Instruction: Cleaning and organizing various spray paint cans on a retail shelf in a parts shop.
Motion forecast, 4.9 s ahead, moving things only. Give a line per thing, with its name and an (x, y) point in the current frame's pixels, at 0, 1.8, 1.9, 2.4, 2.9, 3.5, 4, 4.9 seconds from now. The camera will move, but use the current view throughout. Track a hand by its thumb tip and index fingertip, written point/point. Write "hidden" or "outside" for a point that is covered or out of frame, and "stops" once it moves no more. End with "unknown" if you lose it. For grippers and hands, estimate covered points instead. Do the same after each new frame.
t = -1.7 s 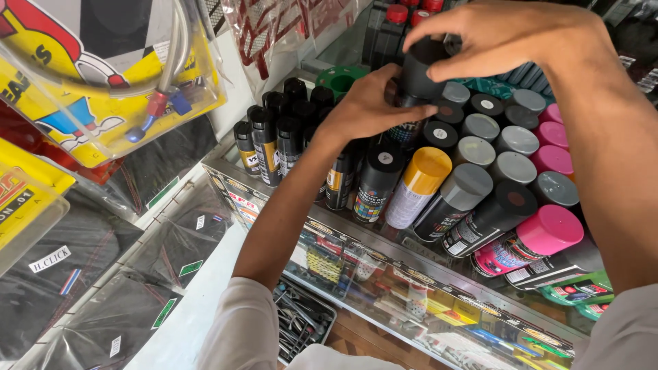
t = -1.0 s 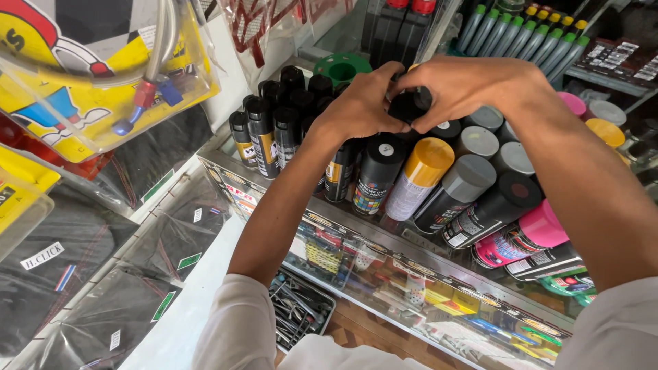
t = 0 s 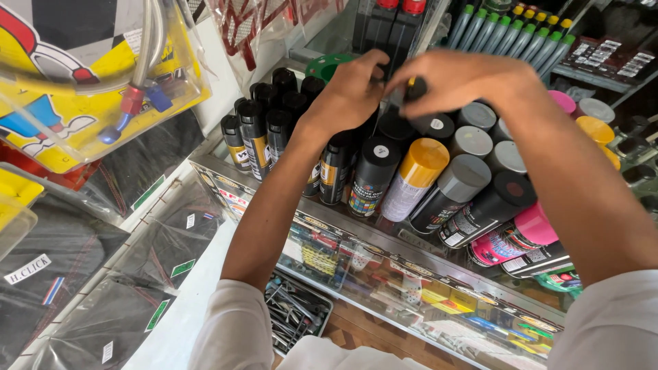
black spray paint can with grey cap: hidden (459, 45) (467, 71) (432, 233) (447, 267) (480, 321) (482, 350) (461, 313)
dark wiping cloth: (415, 89) hidden (510, 24) (488, 185) (471, 318) outside outside (488, 293)
left hand: (381, 88)/(386, 63) (487, 51)/outside (485, 83)/(482, 33) (415, 232)/(429, 199) (428, 269)/(433, 244) (498, 343)/(456, 291) outside/(468, 323) (453, 325)/(439, 294)

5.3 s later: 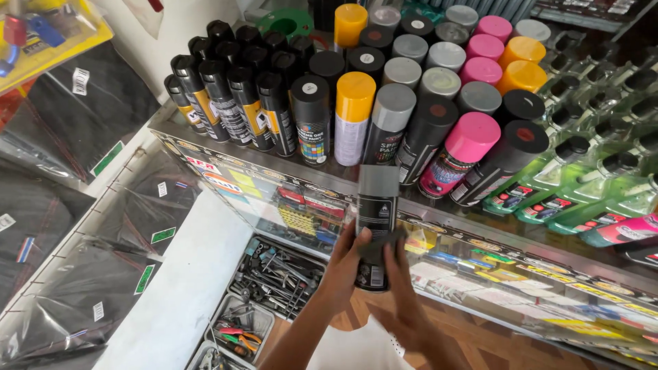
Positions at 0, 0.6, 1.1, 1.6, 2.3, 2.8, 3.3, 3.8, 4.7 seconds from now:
black spray paint can with grey cap: (376, 226) (375, 231) (363, 221) (381, 233) (372, 222) (383, 240) (378, 245) (355, 221) (414, 265)
dark wiping cloth: (382, 247) (383, 251) (371, 270) (391, 223) (382, 252) (391, 235) (381, 225) (402, 274) (453, 217)
left hand: (365, 233)/(366, 216) (366, 241)/(369, 226) (364, 237)/(366, 219) (367, 242)/(371, 230) (345, 233)/(367, 231) (362, 246)/(382, 244) (382, 254)/(378, 236) (379, 239)/(357, 212) (417, 300)/(414, 250)
right hand: (374, 306)/(385, 247) (378, 309)/(387, 253) (367, 330)/(374, 271) (379, 294)/(390, 234) (370, 324)/(380, 264) (382, 311)/(393, 246) (389, 292)/(393, 229) (432, 317)/(391, 261) (421, 284)/(439, 226)

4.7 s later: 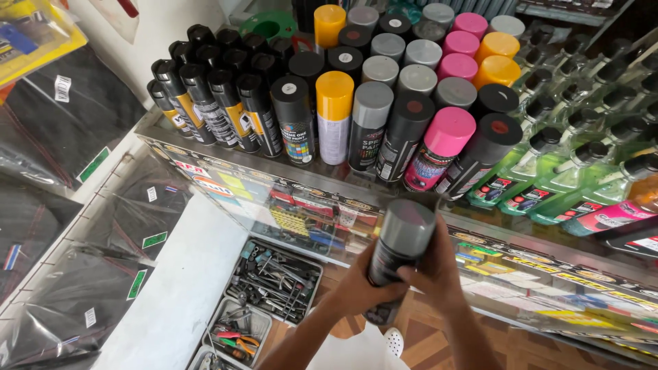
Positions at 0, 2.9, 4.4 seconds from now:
black spray paint can with grey cap: (396, 257) outside (319, 28)
dark wiping cloth: (432, 209) outside (320, 19)
left hand: (399, 291)/(397, 243) outside (319, 49)/(312, 20)
right hand: (403, 275)/(419, 218) outside (332, 41)/(319, 16)

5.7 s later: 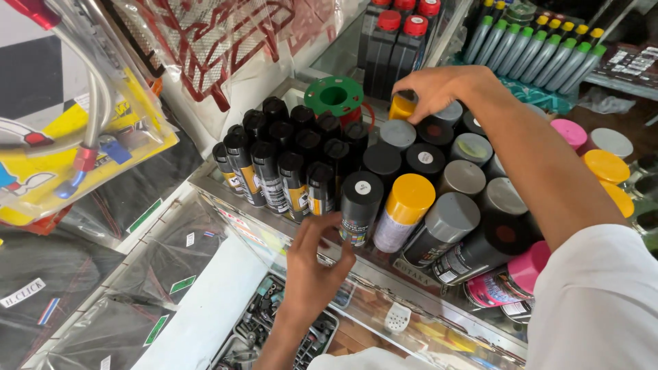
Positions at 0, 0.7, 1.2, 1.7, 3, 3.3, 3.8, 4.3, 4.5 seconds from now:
white spray can with yellow cap: (402, 108) (398, 162) (393, 253) (262, 298) outside outside outside outside outside
left hand: (348, 244)/(342, 214) (404, 138)/(355, 70) (389, 314)/(361, 227) (279, 334)/(280, 286) outside outside outside outside outside

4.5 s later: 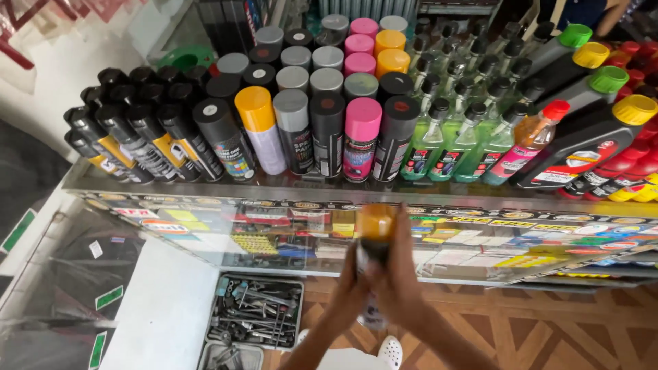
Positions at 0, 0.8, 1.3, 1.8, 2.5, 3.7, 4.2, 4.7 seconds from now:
white spray can with yellow cap: (374, 265) (350, 242) (342, 249) (351, 252) (336, 241) (344, 270) (339, 277) (354, 257)
dark wiping cloth: (374, 252) (367, 278) (350, 282) (361, 273) (348, 281) (355, 298) (336, 322) (375, 272)
left hand: (368, 268)/(363, 237) (342, 243)/(343, 222) (332, 251)/(342, 236) (341, 256)/(350, 238) (334, 254)/(329, 230) (350, 297)/(350, 259) (335, 313)/(341, 274) (371, 278)/(352, 241)
right hand: (377, 264)/(396, 216) (365, 285)/(373, 234) (357, 288)/(353, 246) (361, 272)/(371, 235) (349, 287)/(356, 246) (384, 256)/(376, 233) (385, 294)/(369, 280) (376, 286)/(363, 273)

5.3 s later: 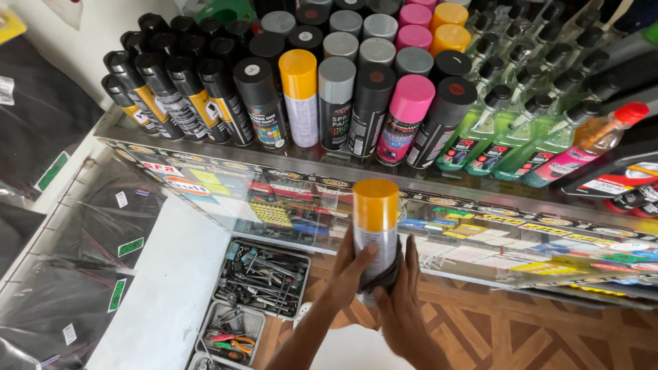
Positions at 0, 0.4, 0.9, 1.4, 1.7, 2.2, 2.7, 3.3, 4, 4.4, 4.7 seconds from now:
white spray can with yellow cap: (375, 238) (370, 231) (382, 235) (378, 243) (351, 229) (367, 236) (389, 247) (387, 246) (369, 232) (375, 244) (346, 224)
dark wiping cloth: (383, 275) (377, 252) (386, 227) (391, 237) (366, 275) (374, 259) (412, 224) (408, 228) (383, 221) (404, 231) (382, 251)
left hand: (375, 249)/(373, 217) (360, 238)/(365, 213) (363, 237)/(374, 218) (373, 248)/(373, 224) (340, 235)/(350, 217) (349, 238)/(361, 218) (373, 246)/(384, 225) (378, 247)/(382, 224) (362, 234)/(367, 215) (380, 247)/(382, 233) (363, 236)/(357, 221)
right hand: (381, 283)/(396, 245) (369, 270)/(386, 225) (382, 253)/(399, 201) (383, 265)/(390, 212) (363, 290)/(370, 241) (367, 267)/(385, 217) (399, 244)/(401, 213) (394, 243)/(402, 203) (375, 243)/(380, 194) (391, 249)/(377, 241) (379, 264)/(374, 237)

